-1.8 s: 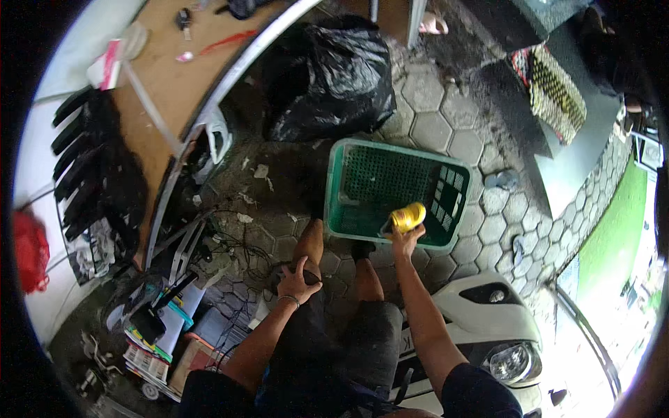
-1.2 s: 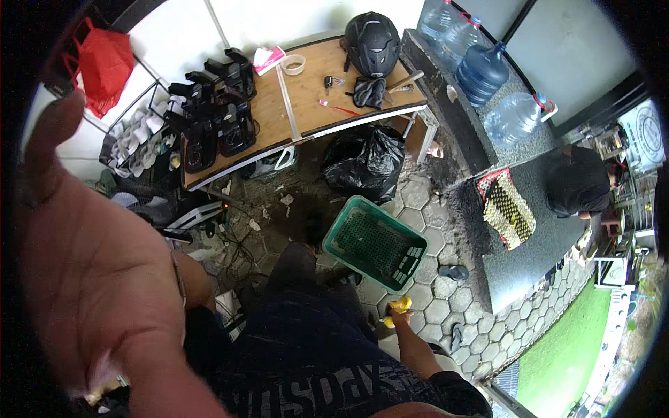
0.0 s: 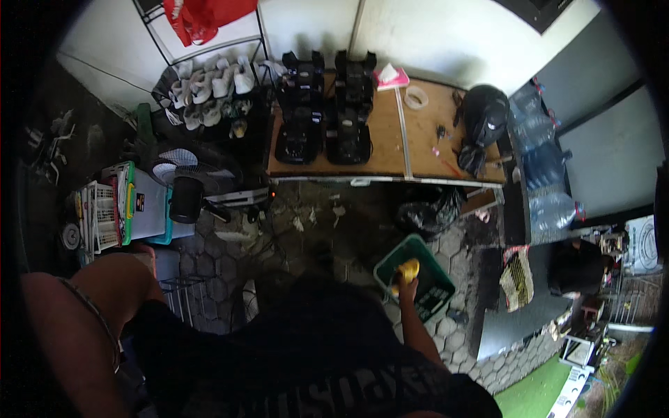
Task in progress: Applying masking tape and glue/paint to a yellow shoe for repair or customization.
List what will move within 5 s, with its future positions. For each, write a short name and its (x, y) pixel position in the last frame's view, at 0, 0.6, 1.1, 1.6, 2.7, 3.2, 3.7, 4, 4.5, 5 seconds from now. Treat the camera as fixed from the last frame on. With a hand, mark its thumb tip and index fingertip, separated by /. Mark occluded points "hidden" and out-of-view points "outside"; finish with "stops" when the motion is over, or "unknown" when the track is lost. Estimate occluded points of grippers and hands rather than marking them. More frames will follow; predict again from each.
small yellow shoe: (407, 272) (352, 218) (382, 145) (392, 127) (269, 122) (258, 119) (261, 138) (255, 132) (252, 152) (254, 136)
black cloth: (471, 160) (471, 160) (471, 160) (473, 148) (303, 144) (288, 138) (285, 158) (283, 158) (277, 181) (291, 164)
left hand: (218, 351)/(167, 399) (336, 195)/(345, 193) (362, 133)/(376, 133) (369, 116)/(384, 118) (262, 116)/(262, 111) (249, 114)/(246, 109) (243, 132)/(254, 130) (243, 131)/(244, 122) (238, 148)/(242, 142) (243, 135)/(243, 125)
right hand: (400, 276)/(412, 275) (361, 219)/(364, 213) (435, 148)/(436, 151) (474, 149)/(479, 157) (306, 150)/(296, 131) (283, 137)/(287, 121) (281, 154)/(273, 148) (277, 152)/(278, 145) (284, 173)/(280, 161) (287, 168)/(291, 156)

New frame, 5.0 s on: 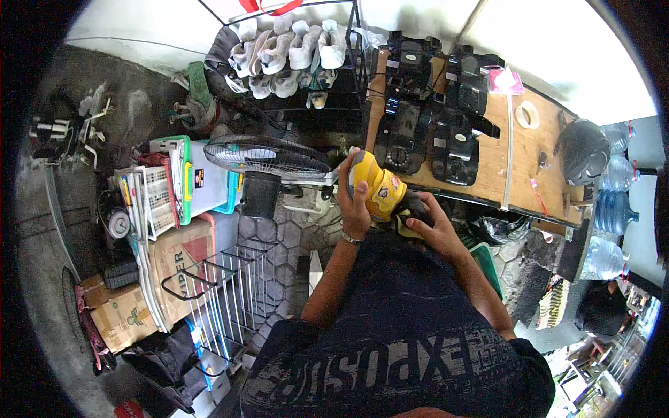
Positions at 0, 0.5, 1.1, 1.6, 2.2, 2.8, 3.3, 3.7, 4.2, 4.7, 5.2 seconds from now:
small yellow shoe: (378, 187) (412, 177) (431, 158) (449, 165) (501, 182) stops
black cloth: (411, 212) (423, 215) (442, 192) (510, 204) (555, 188) stops
white tissue sheet: hidden hidden hidden hidden hidden hidden (369, 41) (373, 33) (460, 85) (523, 176) (549, 193)
left hand: (361, 180)/(356, 153) (395, 162)/(400, 140) (410, 136)/(415, 131) (432, 149)/(427, 137) (492, 171)/(482, 169) (444, 66)/(445, 75) (376, 53)/(375, 50) (377, 39)/(372, 37) (449, 85)/(447, 52) (525, 172)/(519, 142) (548, 187)/(548, 169)
right hand: (408, 220)/(410, 198) (420, 218)/(412, 206) (448, 196)/(438, 188) (525, 218)/(521, 212) (554, 200)/(560, 190) (544, 202)/(545, 198) (490, 243)/(487, 246) (474, 257)/(472, 261) (515, 186)/(517, 182) (534, 181)/(525, 177) (557, 186)/(549, 185)

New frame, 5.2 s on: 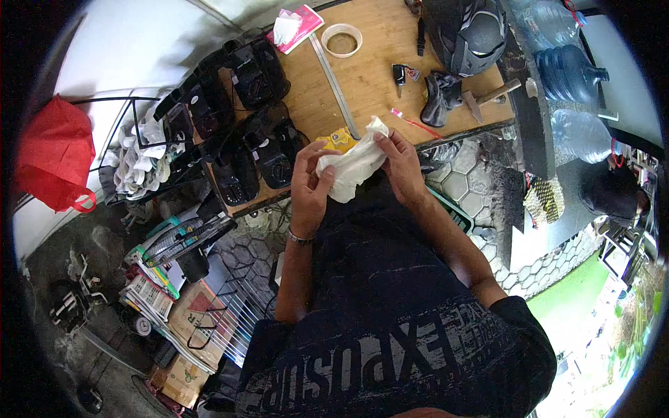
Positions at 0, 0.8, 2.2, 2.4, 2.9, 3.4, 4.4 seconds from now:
small yellow shoe: (337, 142) hidden (346, 147) (336, 158) (334, 130) stops
white tissue sheet: (353, 162) (327, 159) (440, 173) (434, 163) (390, 151) (350, 174) (432, 141)
left hand: (333, 166)/(324, 139) (313, 150)/(315, 148) (338, 151)/(345, 132) (331, 161)/(335, 144) (325, 131)/(310, 124) (343, 176)/(340, 173) (398, 134)/(379, 109)
right hand: (375, 136)/(366, 140) (342, 138)/(325, 145) (447, 167)/(440, 166) (440, 157)/(434, 156) (389, 150)/(385, 149) (352, 159)/(348, 159) (420, 142)/(418, 145)

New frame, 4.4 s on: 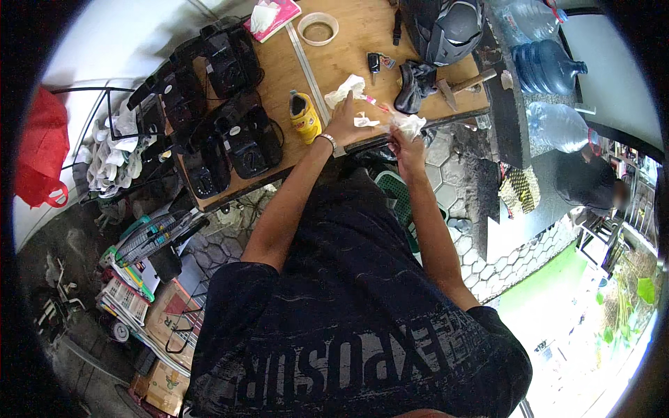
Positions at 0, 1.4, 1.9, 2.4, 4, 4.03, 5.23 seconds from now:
white tissue sheet: (407, 126) (305, 158) (313, 146) (307, 160) (306, 168) (306, 168) (302, 165)
left hand: (371, 120)/(353, 96) (305, 154)/(306, 151) (308, 151)/(306, 142) (311, 167)/(306, 154) (300, 163)/(303, 162) (301, 163)/(303, 162) (303, 163)/(309, 162)
right hand: (394, 127)/(392, 130) (311, 149)/(314, 152) (322, 138)/(323, 137) (306, 158)/(301, 163) (310, 161)/(308, 161) (309, 161)/(308, 162) (344, 151)/(349, 146)

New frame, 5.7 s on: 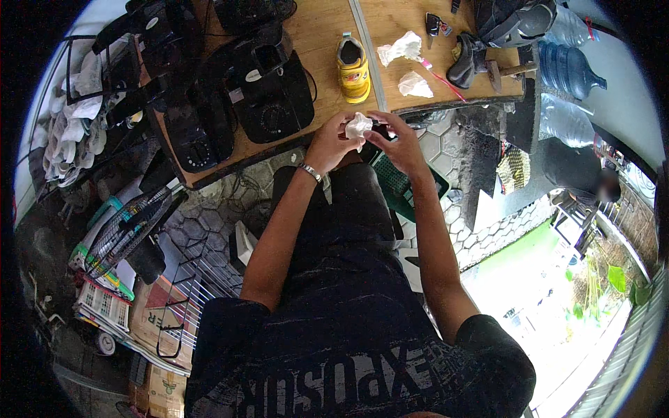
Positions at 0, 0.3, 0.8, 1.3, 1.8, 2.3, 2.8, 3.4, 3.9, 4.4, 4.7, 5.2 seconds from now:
small yellow shoe: (353, 69) (353, 69) (353, 69) (353, 69) (353, 69) (353, 69) (353, 69) (356, 82) (346, 114) (282, 62) outside (144, 29)
red toothbrush: (443, 80) (443, 80) (443, 80) (443, 80) (443, 80) (443, 80) (443, 80) (443, 80) (443, 77) outside outside outside
white tissue sheet: (359, 127) (362, 108) (354, 95) (353, 91) (357, 93) (355, 92) (355, 91) (355, 108) (343, 147) (328, 92) (317, 9) outside
left hand: (364, 139)/(357, 118) (355, 121)/(351, 110) (344, 102)/(343, 102) (341, 94)/(337, 97) (343, 93)/(338, 93) (341, 95)/(342, 89) (329, 80)/(332, 74) (337, 72)/(348, 71) (319, 92)/(368, 91) (223, 80)/(285, 27) (155, 66)/outside (106, 114)/(134, 32)
right hand: (373, 132)/(378, 116) (371, 110)/(370, 110) (364, 93)/(365, 95) (361, 91)/(367, 91) (371, 87)/(376, 89) (370, 90)/(368, 85) (379, 83)/(377, 79) (391, 77)/(370, 81) (452, 92)/(460, 84) (431, 12)/(431, 13) outside outside

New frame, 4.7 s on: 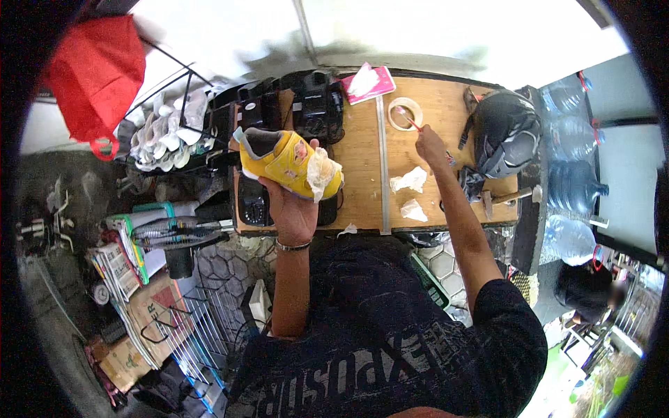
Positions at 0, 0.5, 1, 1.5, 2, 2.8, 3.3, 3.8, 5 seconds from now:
small yellow shoe: (289, 163) (256, 159) (229, 175) (203, 205) (207, 205) (221, 208) (217, 206) (219, 227) (334, 201)
red toothbrush: (412, 122) (333, 164) (295, 224) (285, 186) (294, 205) (312, 207) (284, 244) (313, 201) (445, 210)
white tissue sheet: (322, 173) (303, 163) (267, 182) (231, 221) (233, 224) (242, 226) (253, 212) (242, 243) (342, 227)
left hand: (259, 180)/(285, 142) (235, 184)/(250, 148) (205, 196)/(226, 159) (186, 210)/(201, 168) (192, 206)/(212, 164) (201, 209)/(221, 177) (199, 224)/(210, 190) (196, 232)/(219, 198) (312, 194)/(349, 177)
right hand: (421, 133)/(423, 134) (371, 171)/(372, 169) (328, 213)/(331, 204) (310, 206)/(312, 223) (322, 225)/(326, 236) (326, 230)/(323, 239) (309, 254)/(308, 247) (328, 238)/(320, 241) (447, 217)/(453, 215)

